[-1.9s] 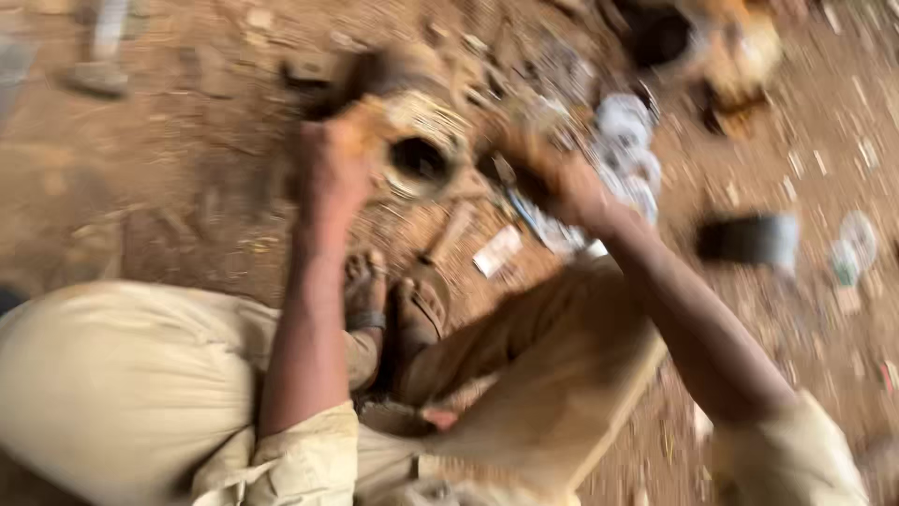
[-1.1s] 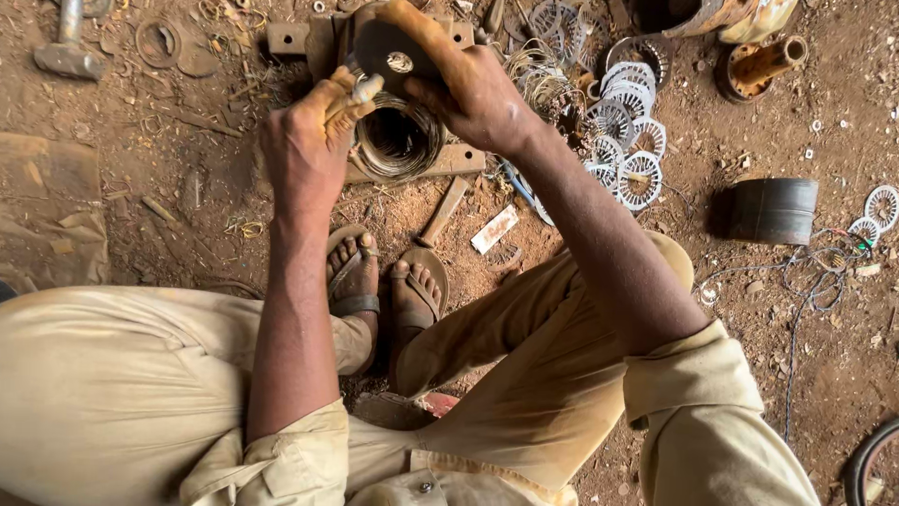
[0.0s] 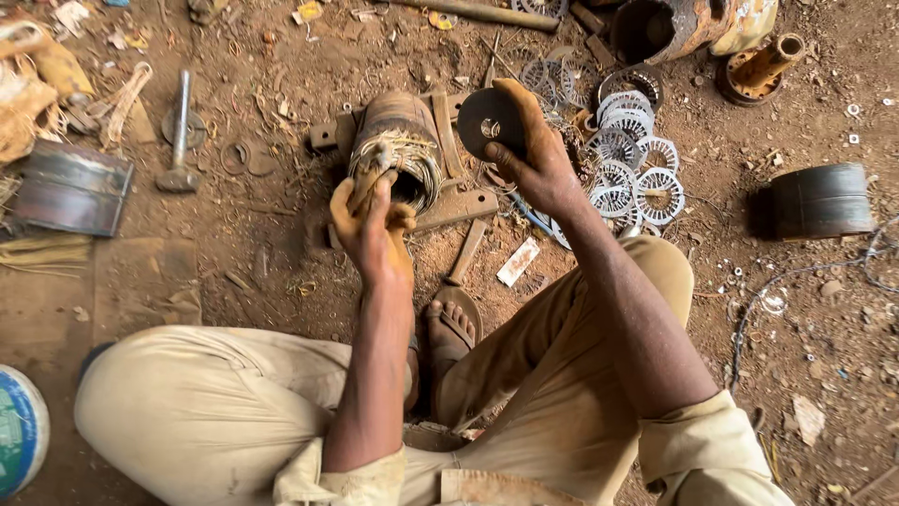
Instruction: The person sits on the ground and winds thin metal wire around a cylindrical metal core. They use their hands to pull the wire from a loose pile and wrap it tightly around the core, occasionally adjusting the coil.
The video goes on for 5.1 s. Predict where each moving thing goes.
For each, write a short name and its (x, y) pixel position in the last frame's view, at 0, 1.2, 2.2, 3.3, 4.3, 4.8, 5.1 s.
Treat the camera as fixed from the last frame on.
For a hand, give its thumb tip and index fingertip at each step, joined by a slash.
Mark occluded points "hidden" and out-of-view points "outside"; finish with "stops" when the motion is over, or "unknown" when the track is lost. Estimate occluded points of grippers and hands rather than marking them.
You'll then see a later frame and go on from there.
black cutting disc: (490, 125) (513, 124) (407, 106) (475, 129) (419, 125) (459, 149) (445, 143)
cloth-wrapped wire strand: (377, 169) (382, 171) (397, 182) hidden hidden hidden hidden
left hand: (378, 187)/(353, 182) (447, 215)/(451, 220) (422, 201)/(387, 188) (462, 177)/(387, 110) (460, 214)/(379, 131) stops
right hand: (486, 148)/(503, 80) (510, 148)/(523, 82) (412, 134)/(422, 52) (474, 155)/(494, 91) (422, 136)/(409, 94) (462, 161)/(463, 122) (448, 149)/(441, 114)

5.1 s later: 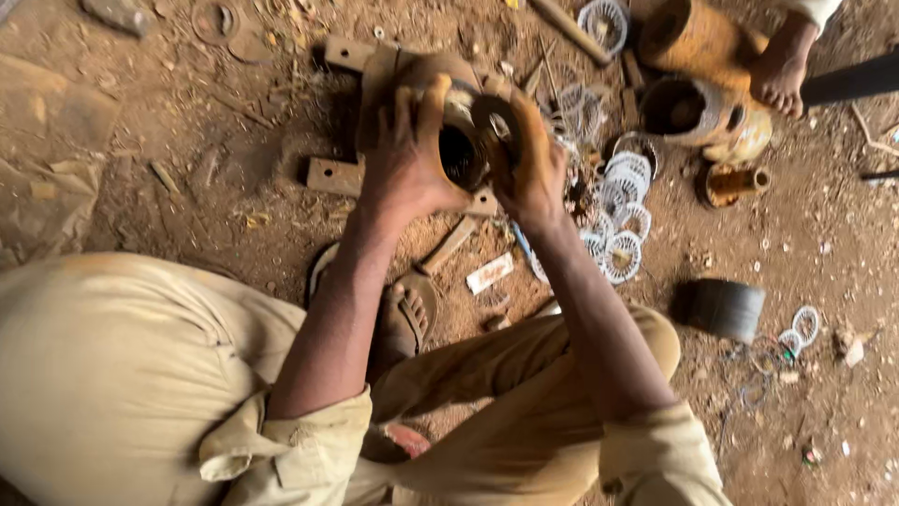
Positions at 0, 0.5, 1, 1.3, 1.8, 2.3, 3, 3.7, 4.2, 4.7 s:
black cutting disc: (496, 129) (503, 136) (494, 147) (487, 137) (487, 133) (504, 129) (503, 158) (488, 152) (535, 152) (529, 145)
left hand: (468, 206)/(434, 75) (469, 206)/(426, 73) (457, 196)/(420, 70) (457, 198)/(421, 74) (457, 195)/(424, 78) (462, 196)/(426, 70) (461, 199)/(422, 69) (465, 199)/(416, 72) (473, 153)/(427, 89) (430, 129)/(427, 147)
right hand: (489, 134)/(514, 100) (497, 141)/(520, 112) (494, 151)/(518, 127) (492, 132)/(509, 105) (487, 118)/(489, 97) (497, 119)/(513, 88) (508, 155)/(500, 129) (497, 147)/(483, 116) (525, 148)/(545, 112) (523, 145)/(542, 103)

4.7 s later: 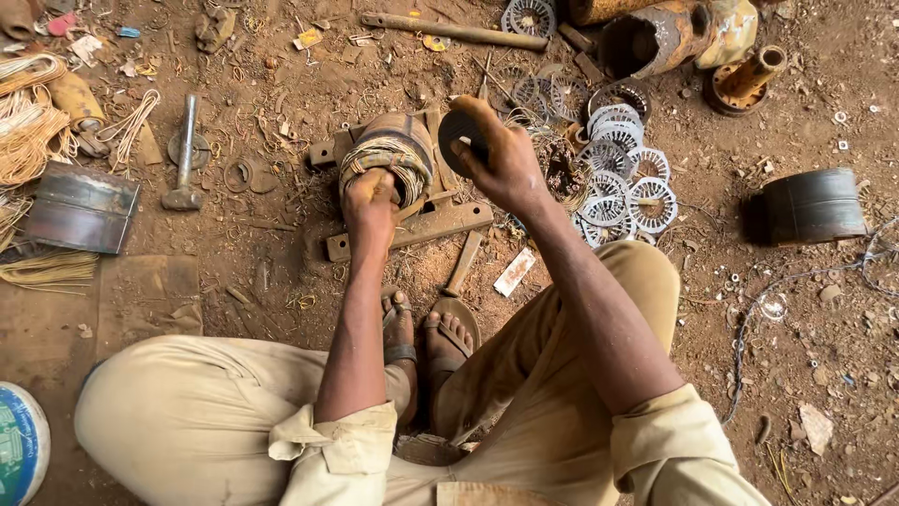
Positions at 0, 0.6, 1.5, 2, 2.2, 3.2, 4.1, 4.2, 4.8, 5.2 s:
black cutting disc: (465, 141) (462, 149) (459, 150) (459, 149) (456, 150) (411, 133) (394, 145) (402, 144) (426, 141) (515, 129)
cloth-wrapped wire strand: (407, 208) (407, 205) (407, 205) (407, 205) (407, 205) (383, 171) (384, 182) (385, 179) (379, 169) (394, 169)
left hand: (392, 169)/(399, 184) (392, 177)/(386, 174) (383, 160)/(382, 159) (377, 155)/(383, 155) (390, 172)/(385, 140) (440, 227)/(341, 143) (443, 230)/(351, 171) (443, 229)/(347, 162) (438, 221)/(347, 157) (412, 181)/(390, 159)
right hand: (462, 143)/(455, 103) (459, 153)/(453, 113) (456, 151)/(449, 113) (456, 149)/(452, 111) (448, 153)/(452, 110) (404, 155)/(405, 97) (401, 161)/(391, 116) (405, 163)/(392, 117) (429, 155)/(405, 117) (507, 147)/(509, 93)

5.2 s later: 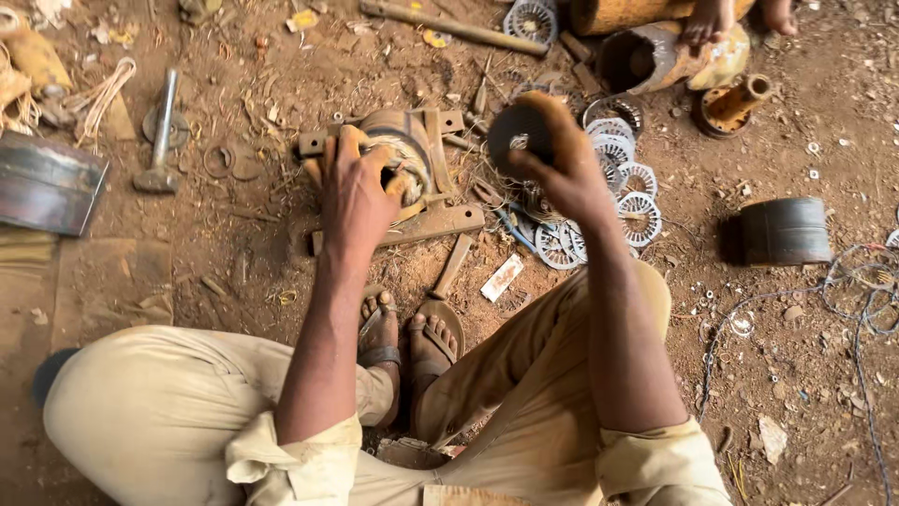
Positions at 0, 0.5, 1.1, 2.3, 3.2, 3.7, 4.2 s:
black cutting disc: (520, 139) (496, 145) (490, 150) (474, 171) hidden hidden (479, 190)
cloth-wrapped wire strand: (393, 169) (393, 193) hidden (411, 213) (429, 227) (418, 233) (412, 220)
left hand: (409, 182)/(388, 157) (382, 146)/(389, 143) (422, 172)/(408, 159) (398, 185)/(359, 182) (373, 182)/(378, 133) (424, 227)/(371, 208) (413, 251)/(402, 243)
right hand: (510, 156)/(517, 102) (489, 161)/(488, 107) (486, 164)/(481, 118) (464, 177)/(463, 176) (422, 211)/(426, 231) (435, 229)/(438, 233) (467, 193)/(471, 200)

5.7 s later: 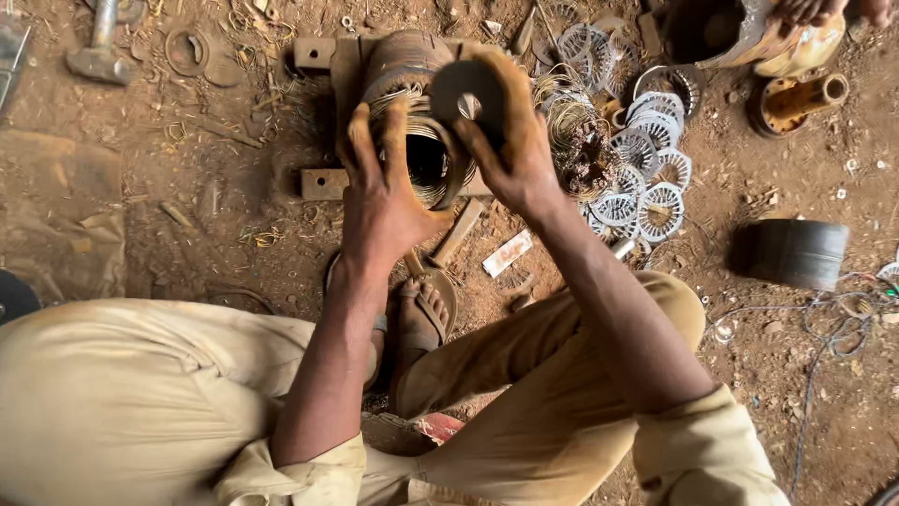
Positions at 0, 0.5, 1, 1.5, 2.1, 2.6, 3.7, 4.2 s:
black cutting disc: (468, 103) (478, 114) (483, 117) (508, 151) (487, 113) (485, 189) (455, 209) (515, 155)
cloth-wrapped wire strand: (452, 157) (454, 158) (454, 160) (453, 160) (452, 159) (458, 156) (435, 160) (430, 193)
left hand: (460, 203)/(398, 98) (462, 212)/(401, 104) (441, 212)/(410, 103) (440, 212)/(396, 93) (439, 207)/(404, 90) (426, 208)/(389, 97) (414, 201)/(394, 79) (407, 246)/(405, 129)
right hand: (457, 120)/(487, 50) (472, 136)/(501, 72) (481, 114)/(500, 66) (500, 217)/(517, 183) (481, 131)/(495, 76) (455, 213)/(453, 161) (441, 245)/(437, 200) (519, 166)/(531, 124)

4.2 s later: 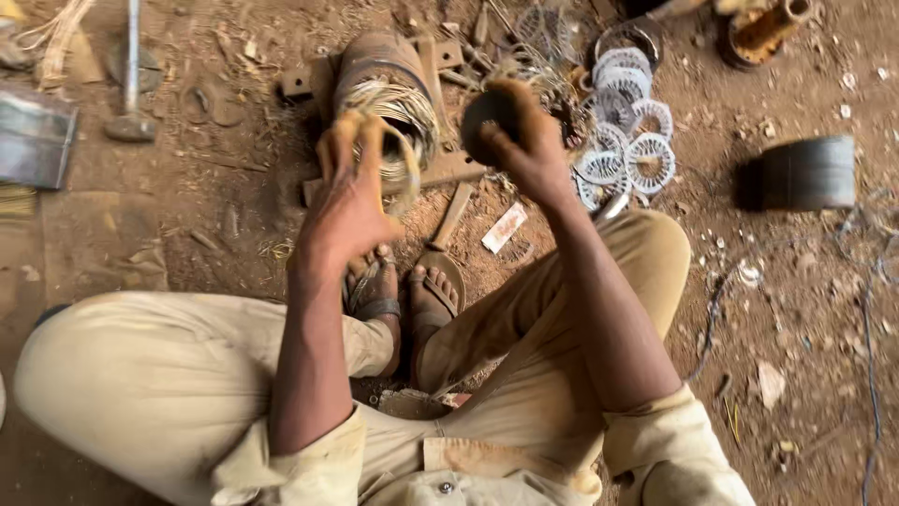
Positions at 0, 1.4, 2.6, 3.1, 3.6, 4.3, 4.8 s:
black cutting disc: (490, 128) hidden (497, 201) (497, 201) (497, 201) (497, 201) hidden
cloth-wrapped wire strand: (407, 166) (505, 278) (503, 234) (415, 258) (436, 235) (468, 190) (447, 226)
left hand: (398, 220)/(372, 112) (460, 196)/(435, 164) (410, 223)/(437, 181) (355, 235)/(375, 234) (388, 251)/(398, 222) (355, 228)/(330, 202) (442, 261)/(435, 212)
right hand: (487, 130)/(489, 89) (557, 303)/(542, 317) (549, 252)/(564, 284) (421, 280)/(432, 286) (450, 258)/(460, 261) (488, 217)/(501, 220) (449, 239)/(465, 207)

